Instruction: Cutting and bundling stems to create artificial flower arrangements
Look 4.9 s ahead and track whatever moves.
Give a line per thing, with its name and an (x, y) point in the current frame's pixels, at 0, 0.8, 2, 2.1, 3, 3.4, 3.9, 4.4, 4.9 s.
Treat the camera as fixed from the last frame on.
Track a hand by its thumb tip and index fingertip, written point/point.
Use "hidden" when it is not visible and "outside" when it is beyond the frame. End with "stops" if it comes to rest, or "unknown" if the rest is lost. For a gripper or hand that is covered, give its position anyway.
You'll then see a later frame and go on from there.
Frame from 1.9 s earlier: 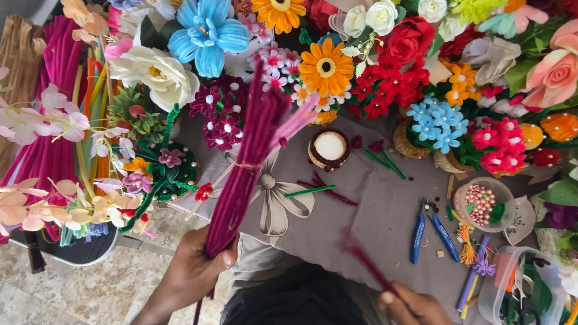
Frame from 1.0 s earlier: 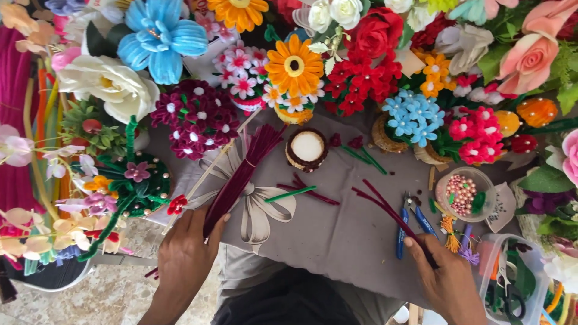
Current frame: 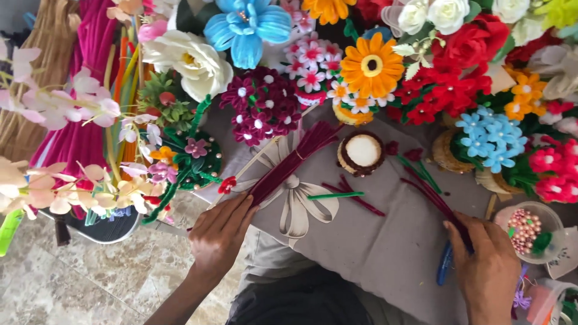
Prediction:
small bunch of long maroon pipe cleaners: (453, 219) (449, 215) (448, 214) (448, 214) (449, 213) (451, 216) (467, 219) (459, 207) (484, 207)
left hand: (253, 204)/(252, 199) (215, 188)/(200, 177) (190, 176)/(191, 177) (191, 175)/(190, 183) (196, 190)/(194, 186) (272, 233)/(273, 227) (408, 245)/(401, 235) (440, 185)/(436, 188) (402, 128)/(408, 137)
right hand: (449, 225)/(458, 212) (446, 219)/(454, 209) (443, 220)/(453, 210) (444, 220)/(454, 210) (445, 219)/(452, 209) (449, 219)/(451, 213) (457, 214)/(459, 210) (446, 207)/(452, 202) (473, 222)/(475, 212)

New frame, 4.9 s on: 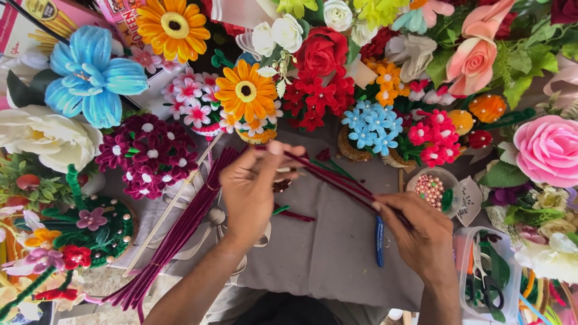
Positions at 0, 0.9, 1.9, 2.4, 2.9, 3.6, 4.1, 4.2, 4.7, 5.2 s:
single long maroon pipe cleaner: hidden (212, 269) (183, 308) outside (283, 282) (298, 240) (295, 243) (297, 245) (296, 245) (304, 248)
short maroon pipe cleaner piece: (294, 215) (294, 215) (295, 225) (314, 214) (317, 197) (337, 170) (336, 179) (336, 179) (341, 182) (374, 194)
left hand: (279, 149)/(291, 153) (239, 197)/(255, 208) (285, 226)/(281, 210) (278, 223)/(274, 211) (325, 212)/(333, 211) (348, 180)/(334, 202) (343, 184)/(321, 207) (344, 185)/(316, 210) (347, 189)/(321, 211) (341, 186)/(351, 198)
right hand: (376, 208)/(375, 198) (299, 227)/(303, 208) (299, 234)/(302, 227) (336, 235)/(332, 222) (339, 226)/(342, 212) (357, 201)/(347, 206) (345, 205)/(341, 213) (345, 206)/(342, 217) (363, 200)/(360, 186) (371, 181)/(370, 179)

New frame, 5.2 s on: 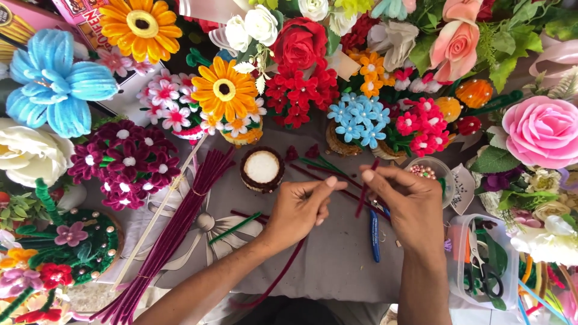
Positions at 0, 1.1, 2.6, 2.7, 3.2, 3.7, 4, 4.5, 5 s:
single long maroon pipe cleaner: (298, 248) (317, 240) (276, 250) (277, 250) (276, 252) (264, 262) (265, 261) (271, 257) (293, 243)
short maroon pipe cleaner piece: (367, 188) (338, 203) (345, 181) (346, 182) (344, 180) (343, 179) (342, 179) (348, 182) (353, 185)
left hand: (333, 182)/(343, 193) (347, 186)/(353, 203) (341, 187)/(348, 201) (342, 187)/(347, 203) (341, 185)/(338, 208) (337, 187)/(343, 203) (339, 188)/(345, 203) (342, 191)/(349, 199) (345, 195)/(349, 188)
right hand: (362, 175)/(361, 172) (346, 183)/(342, 181) (345, 186)/(344, 184) (346, 186)/(344, 185) (342, 185)/(340, 179) (342, 184)/(342, 177) (343, 183)/(342, 177) (349, 179)/(347, 176) (363, 169)/(364, 165)

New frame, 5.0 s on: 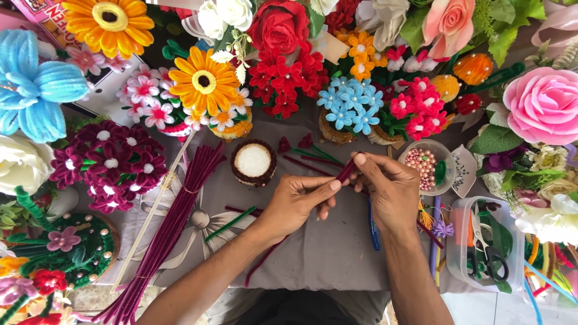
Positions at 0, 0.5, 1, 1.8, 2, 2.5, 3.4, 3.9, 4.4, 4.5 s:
single long maroon pipe cleaner: (287, 237) (312, 207) (314, 207) (336, 185) (339, 185) (339, 183) (324, 201) (326, 207) stops
short maroon pipe cleaner piece: (346, 174) (349, 170) (358, 167) (360, 168) (359, 169) (359, 165) (365, 159) stops
left hand: (337, 185)/(342, 177) (336, 184)/(339, 175) (340, 188)/(344, 182) (340, 187)/(342, 184) (341, 190)/(342, 187) (340, 187)/(342, 184) (339, 186)/(345, 187) (338, 193)/(342, 192) stops
right hand: (355, 157)/(357, 152) (364, 153)/(365, 149) (379, 150)/(380, 146) (381, 150)/(381, 147) (377, 151)/(379, 148) (377, 151)/(374, 148) (348, 177)/(349, 186) stops

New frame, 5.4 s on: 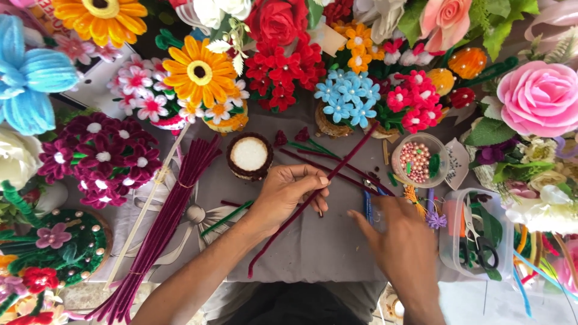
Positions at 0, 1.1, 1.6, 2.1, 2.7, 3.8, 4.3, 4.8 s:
single long maroon pipe cleaner: (313, 194) (320, 196) (318, 196) (321, 193) (322, 188) (324, 192) (324, 195) (255, 232)
blue-handled cutting pliers: (371, 206) (383, 224) (426, 262) (382, 227) (364, 212) (365, 217) stops
left hand: (326, 180)/(329, 188) (335, 174)/(335, 181) (332, 171)/(334, 179) (332, 188)/(333, 196) (331, 183)/(333, 187) (332, 189)/(334, 193) stops
right hand: (351, 215)/(376, 204) (388, 246)/(391, 222) (439, 291)/(452, 226) (389, 247)/(361, 224) (358, 219)/(357, 203) (358, 220)/(359, 217) (357, 223)/(362, 225) (359, 224)/(362, 221)

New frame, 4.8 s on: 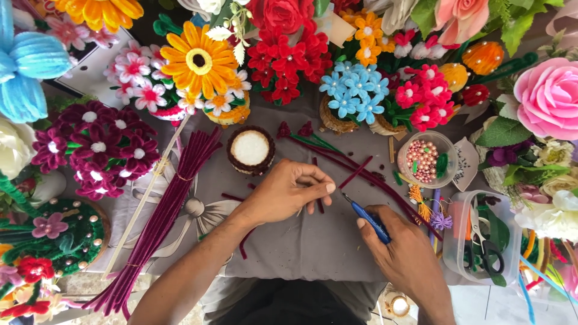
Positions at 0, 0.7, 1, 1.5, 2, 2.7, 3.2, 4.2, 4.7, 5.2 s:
single long maroon pipe cleaner: (254, 227) (296, 208) (300, 206) (304, 205) (321, 203) (337, 240) (334, 238) (333, 239) (334, 214) (329, 214)
blue-handled cutting pliers: (368, 219) (350, 224) (353, 242) stops
left hand: (333, 187)/(336, 194) (309, 145)/(316, 150) (306, 145)/(313, 144) (305, 143)/(312, 145) (316, 149)/(323, 152) (338, 188)/(348, 187) (341, 192)/(351, 190) (343, 196)/(349, 190) (321, 170)/(328, 165) (325, 170)/(328, 169)
right hand: (361, 222)/(364, 219) (345, 237)/(362, 199) (301, 259)/(297, 243) (286, 264)/(289, 260) (327, 263)/(322, 259) (350, 210)/(348, 204) (342, 203)/(340, 199) (343, 200)/(338, 198) (329, 212)/(345, 195) (320, 208)/(332, 193)

